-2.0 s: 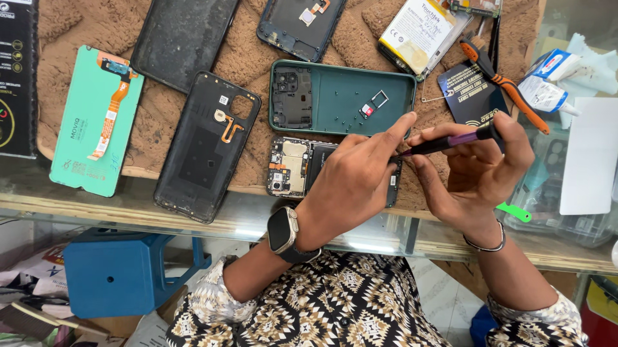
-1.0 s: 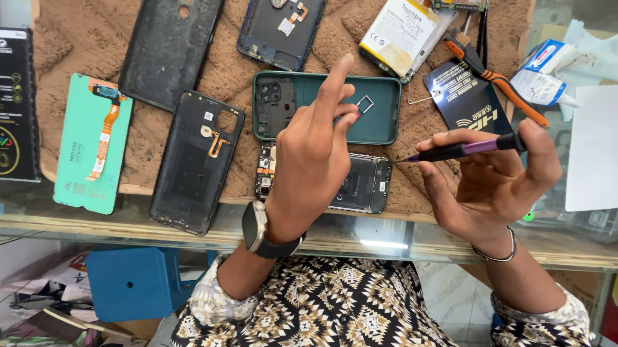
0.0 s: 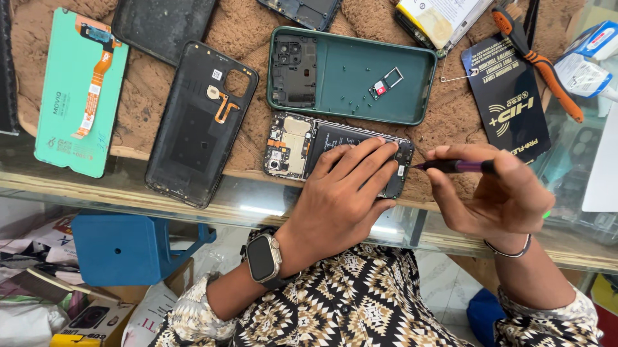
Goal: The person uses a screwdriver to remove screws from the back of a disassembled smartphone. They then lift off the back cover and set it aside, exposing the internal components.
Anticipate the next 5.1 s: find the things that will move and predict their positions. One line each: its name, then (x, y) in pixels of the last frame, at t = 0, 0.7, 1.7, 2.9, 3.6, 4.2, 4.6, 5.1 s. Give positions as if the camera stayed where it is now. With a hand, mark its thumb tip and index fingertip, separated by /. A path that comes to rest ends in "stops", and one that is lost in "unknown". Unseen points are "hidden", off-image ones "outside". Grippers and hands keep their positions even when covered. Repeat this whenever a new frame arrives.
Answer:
purple and black screwdriver: (458, 166) (456, 160) (447, 130) (449, 127) (447, 127) (449, 124) (451, 126) (458, 125)
left hand: (390, 206)/(391, 165) (388, 202)/(393, 159) (394, 183)/(392, 142) (398, 180)/(398, 137) (398, 179)/(399, 136) (407, 172)/(410, 109) (407, 168)/(405, 107) (403, 149)/(404, 96)
right hand: (431, 171)/(505, 151) (427, 165)/(505, 141) (419, 150)/(474, 112) (425, 144)/(480, 107) (423, 146)/(477, 112) (423, 142)/(479, 101) (429, 139)/(487, 101) (432, 137)/(505, 96)

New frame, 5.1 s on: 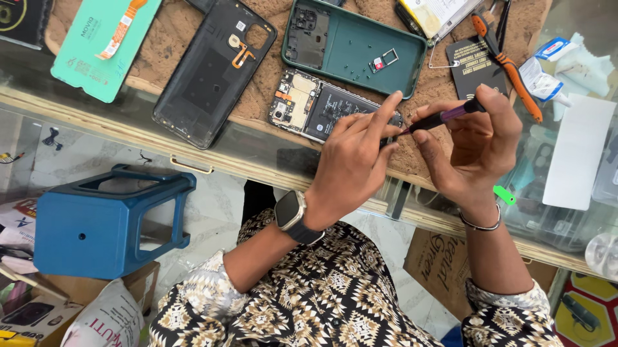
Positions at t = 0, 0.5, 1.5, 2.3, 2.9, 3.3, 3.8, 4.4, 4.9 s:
purple and black screwdriver: (439, 118) (465, 105) (432, 128) (422, 131) (426, 127) (431, 123) (427, 126) (424, 132) (425, 125)
left hand: (389, 145)/(395, 90) (357, 90)/(375, 35) (373, 175)/(368, 131) (374, 170)/(371, 130) (373, 169)/(372, 128) (376, 169)/(374, 129) (375, 169)/(371, 128) stops
right hand: (416, 132)/(480, 89) (440, 119)/(526, 80) (408, 143)/(470, 103) (405, 146)/(453, 112) (400, 146)/(455, 109) (405, 144)/(462, 98) (403, 148)/(454, 107) (397, 145)/(452, 106) (399, 147)/(448, 106)

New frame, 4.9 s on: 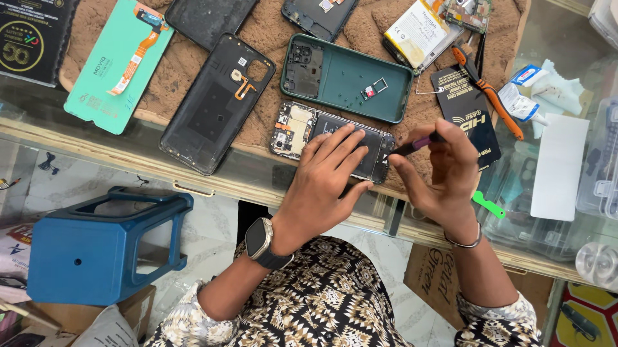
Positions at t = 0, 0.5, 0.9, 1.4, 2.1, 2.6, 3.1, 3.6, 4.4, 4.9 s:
purple and black screwdriver: (416, 145) (410, 145) (414, 140) (413, 147) (436, 137) (445, 133) (439, 136) (429, 143) (424, 147) (416, 152)
left hand: (367, 185)/(364, 149) (366, 185)/(363, 147) (367, 184)/(363, 148) (372, 186)/(368, 149) (381, 167)/(378, 150) (369, 142)/(367, 131) (372, 175)/(364, 124) (366, 196)/(370, 173) (365, 193)/(371, 171) (364, 191)/(371, 171)
right hand: (393, 165)/(436, 128) (391, 167)/(437, 123) (398, 157)/(441, 114) (393, 165)/(435, 125) (405, 151)/(476, 114) (413, 144)/(493, 111) (412, 147)/(480, 111) (409, 150)/(464, 117) (402, 157)/(457, 123) (406, 167)/(435, 129)

